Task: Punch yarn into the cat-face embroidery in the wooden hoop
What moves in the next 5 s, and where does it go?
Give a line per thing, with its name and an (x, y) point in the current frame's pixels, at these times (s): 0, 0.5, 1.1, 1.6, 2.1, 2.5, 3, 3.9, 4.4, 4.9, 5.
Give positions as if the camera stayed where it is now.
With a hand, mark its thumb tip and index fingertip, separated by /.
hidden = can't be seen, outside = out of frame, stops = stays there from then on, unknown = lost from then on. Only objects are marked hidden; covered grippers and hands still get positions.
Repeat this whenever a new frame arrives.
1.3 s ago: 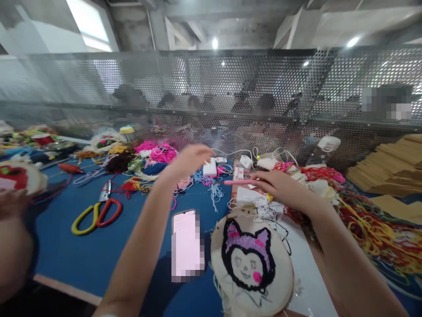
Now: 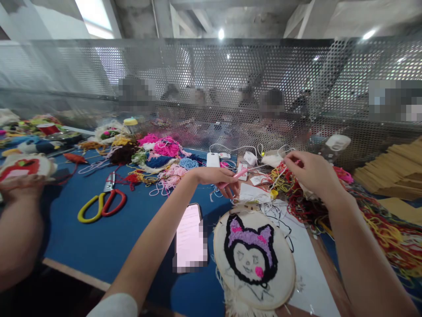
pink punch needle: (236, 177) (236, 177) (244, 176) (265, 195) (279, 215) (278, 214) (277, 213) (274, 213) stops
smartphone with lit screen: (190, 237) (190, 237) (190, 237) (190, 237) (190, 237) (190, 237) (190, 237) (192, 239) (197, 227) (207, 197) (207, 196)
white yarn strand: (280, 174) (288, 174) (264, 181) hidden hidden hidden hidden hidden hidden hidden hidden
left hand: (242, 181)/(240, 191) (243, 182)/(242, 191) (250, 178)/(253, 185) (274, 203)/(270, 197) (253, 243)/(260, 242) (257, 233)/(251, 238) (219, 195)/(227, 196) (205, 206)/(192, 200) (214, 196)/(205, 195) (212, 175)/(204, 175) (214, 178)/(204, 183)
right hand: (286, 161)/(286, 166) (297, 157)/(295, 161) (267, 171)/(273, 185) (257, 211)/(258, 219) (270, 223)/(264, 222) (269, 222)/(263, 224) unknown

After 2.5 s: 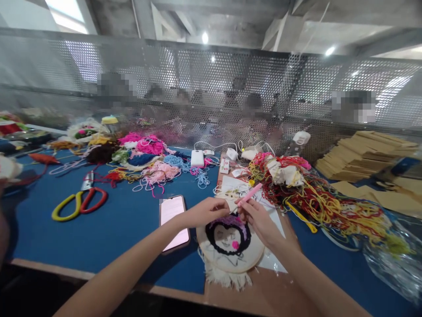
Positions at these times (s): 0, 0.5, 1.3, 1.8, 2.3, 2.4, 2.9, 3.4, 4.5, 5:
pink punch needle: (249, 195) (248, 196) (247, 197) (245, 196) (245, 199) (246, 199) (253, 191) (260, 193) (259, 218) (256, 220)
cat-face embroidery hoop: (230, 240) (230, 240) (230, 240) (230, 240) (230, 240) (230, 240) (237, 228) (236, 223) stops
smartphone with lit screen: (173, 223) (173, 223) (176, 227) (181, 218) (191, 191) stops
white yarn strand: hidden hidden hidden hidden hidden hidden hidden (242, 180) (265, 198) (265, 203)
left hand: (231, 212)/(227, 218) (201, 186)/(208, 187) (188, 197)/(176, 194) (197, 189)/(189, 190) (195, 170)/(188, 171) (197, 172)/(188, 177) (211, 213)/(208, 217) (219, 223)/(219, 198) (221, 225)/(218, 196) (220, 227)/(218, 197)

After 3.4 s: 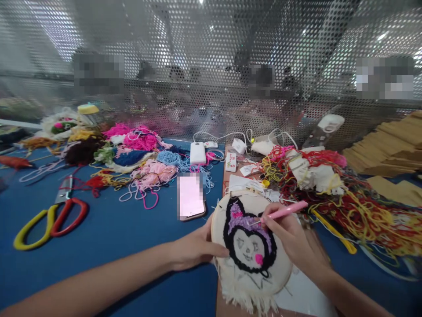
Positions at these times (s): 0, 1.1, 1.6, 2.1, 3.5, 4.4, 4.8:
pink punch needle: (287, 210) (291, 254) (286, 256) hidden (270, 245) (269, 253) (276, 240)
cat-face embroidery hoop: (251, 243) (256, 247) (255, 245) (257, 247) (251, 254) (251, 254) (251, 249)
white yarn strand: (258, 188) (300, 224) (300, 232) hidden (278, 217) (281, 227) (280, 213)
left hand: (231, 257)/(226, 209) (234, 263)/(226, 208) (233, 265)/(226, 210) (238, 282)/(236, 216) (240, 248)/(232, 214) (221, 266)/(234, 226) (232, 272)/(233, 229)
right hand: (263, 215)/(266, 219) (262, 243)/(261, 245) (258, 245)/(258, 248) unknown

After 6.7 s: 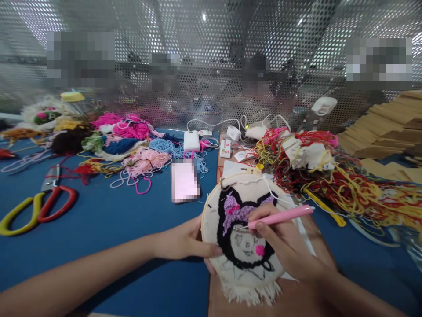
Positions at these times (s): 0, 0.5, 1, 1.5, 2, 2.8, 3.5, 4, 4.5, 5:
pink punch needle: (280, 217) (278, 215) (277, 212) (260, 236) (278, 214) (250, 252) (280, 224) (270, 233) (273, 230) (275, 230)
white yarn strand: (274, 194) (270, 192) (266, 191) (273, 211) (268, 191) (266, 221) (269, 194) (269, 201) (273, 201) (275, 202)
left hand: (225, 255)/(236, 224) (226, 254)/(237, 231) (225, 252)/(236, 221) (226, 251)/(236, 230) (225, 254)/(234, 229) (227, 256)/(237, 231) (226, 255)/(236, 237) (226, 254)/(233, 243) (226, 255)/(235, 243) (226, 255)/(235, 239)

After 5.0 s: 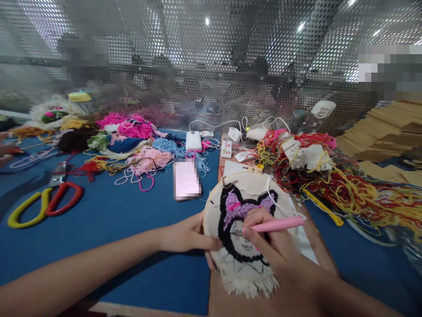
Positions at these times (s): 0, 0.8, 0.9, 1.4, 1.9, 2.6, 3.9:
pink punch needle: (274, 225) (279, 226) (279, 226) (267, 239) (252, 250) (241, 195) (261, 181)
cat-face embroidery hoop: (249, 227) (250, 228) (250, 228) (250, 228) (250, 229) (237, 195) (242, 192)
white yarn strand: (274, 199) (265, 203) (265, 203) (270, 212) (272, 220) (256, 179) hidden
left hand: (226, 249)/(235, 234) (226, 250)/(237, 229) (226, 250)/(237, 229) (226, 250)/(234, 241) (227, 250)/(239, 223) (230, 204)/(228, 185) (226, 207)/(223, 176)
right hand: (248, 231)/(247, 233) (251, 230)/(252, 235) (251, 230)/(252, 235) (243, 237)/(241, 242) (238, 240)/(236, 251) (228, 194)/(230, 198) (242, 188)/(239, 191)

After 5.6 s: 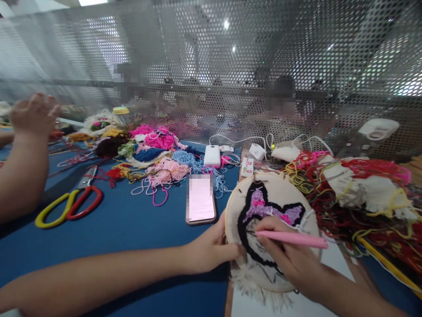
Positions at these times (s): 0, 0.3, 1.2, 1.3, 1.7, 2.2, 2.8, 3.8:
pink punch needle: (291, 238) (294, 235) (305, 223) (305, 224) (299, 238) (278, 258) (298, 245) (308, 234)
white yarn strand: (305, 220) hidden hidden hidden (310, 232) (309, 248) (318, 238) hidden

